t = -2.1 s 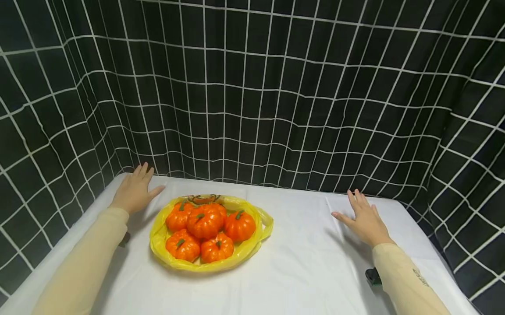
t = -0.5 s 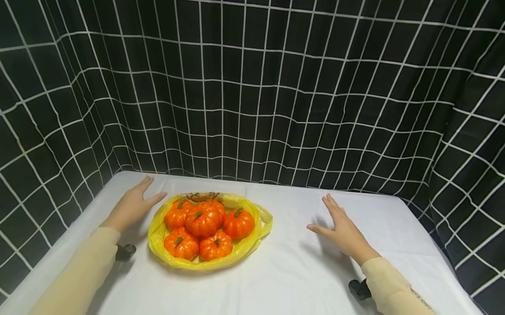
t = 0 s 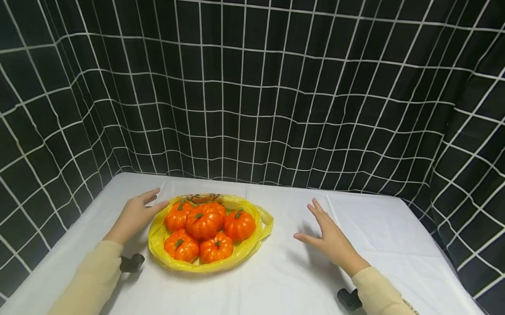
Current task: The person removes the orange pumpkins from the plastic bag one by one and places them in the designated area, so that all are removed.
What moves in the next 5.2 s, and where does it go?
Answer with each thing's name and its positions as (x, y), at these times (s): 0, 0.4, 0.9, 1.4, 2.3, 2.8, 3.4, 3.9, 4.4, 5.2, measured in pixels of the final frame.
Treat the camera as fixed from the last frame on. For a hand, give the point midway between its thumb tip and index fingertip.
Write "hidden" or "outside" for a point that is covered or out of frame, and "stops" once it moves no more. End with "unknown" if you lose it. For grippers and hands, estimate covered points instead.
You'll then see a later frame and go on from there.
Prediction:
small orange pumpkin: (204, 222) (204, 222) (204, 222) (204, 222) (204, 222) (203, 221) (204, 220) (221, 215) (247, 213) (284, 213)
left hand: (184, 191) (184, 195) (184, 199) (184, 203) stops
right hand: (308, 213) (294, 215) (276, 215) (257, 215) (222, 215) (218, 212) (219, 210) (236, 207) (259, 206) (293, 207)

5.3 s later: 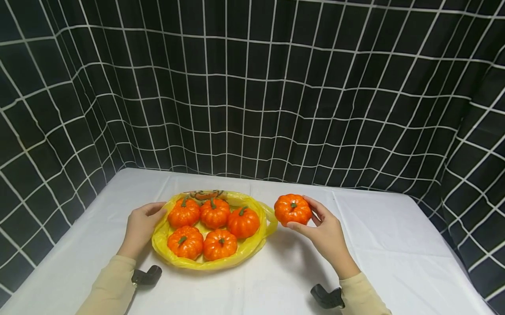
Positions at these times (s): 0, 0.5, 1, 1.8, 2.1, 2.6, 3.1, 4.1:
small orange pumpkin: (292, 211) (302, 212) (305, 218) (305, 225) stops
right hand: (302, 205) (311, 205) (315, 210) (315, 216) (315, 217) (318, 213) (300, 208) (257, 208)

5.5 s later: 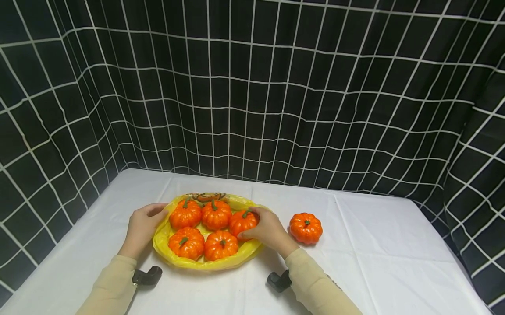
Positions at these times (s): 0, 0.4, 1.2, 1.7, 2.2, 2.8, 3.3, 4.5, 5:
small orange pumpkin: (245, 224) (245, 220) (268, 210) (292, 207) (316, 209) (339, 214) (347, 216) (352, 229) (350, 233)
right hand: (255, 215) (256, 211) (278, 202) (301, 199) (322, 200) (342, 205) (350, 207) (356, 219) (354, 221)

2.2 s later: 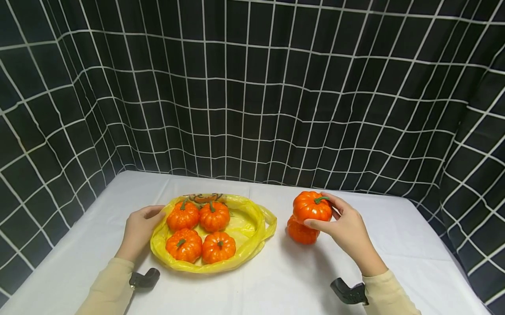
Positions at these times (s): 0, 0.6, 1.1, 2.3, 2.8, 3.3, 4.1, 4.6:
small orange pumpkin: (312, 209) (335, 214) (343, 216) (348, 229) (347, 232) (347, 232) (342, 232) (342, 232)
right hand: (318, 200) (339, 205) (347, 207) (353, 219) (351, 221) (351, 221) (349, 211) (316, 210)

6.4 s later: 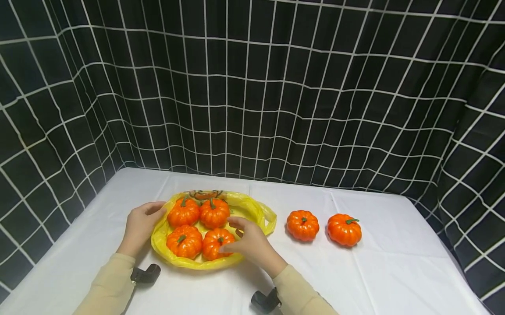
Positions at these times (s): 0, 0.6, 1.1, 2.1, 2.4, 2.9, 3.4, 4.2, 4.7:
small orange pumpkin: (219, 245) (219, 245) (219, 244) (244, 226) (262, 223) (284, 221) (306, 220) (354, 218) (373, 220)
right hand: (236, 226) (232, 232) (232, 233) (255, 217) (272, 214) (293, 211) (314, 209) (358, 207) (376, 210)

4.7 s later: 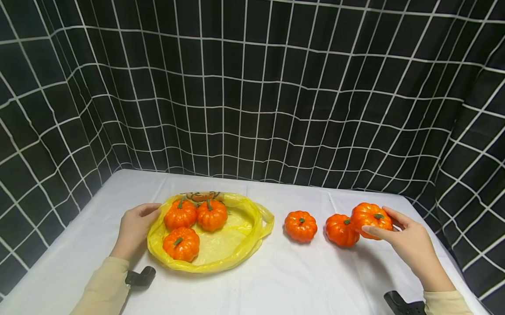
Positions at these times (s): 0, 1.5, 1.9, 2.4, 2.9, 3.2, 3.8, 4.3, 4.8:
small orange pumpkin: (372, 220) (386, 231) (385, 233) stops
right hand: (374, 211) (389, 217) (389, 220) (388, 223) (388, 224) (390, 223) (393, 219) (369, 207) (312, 211)

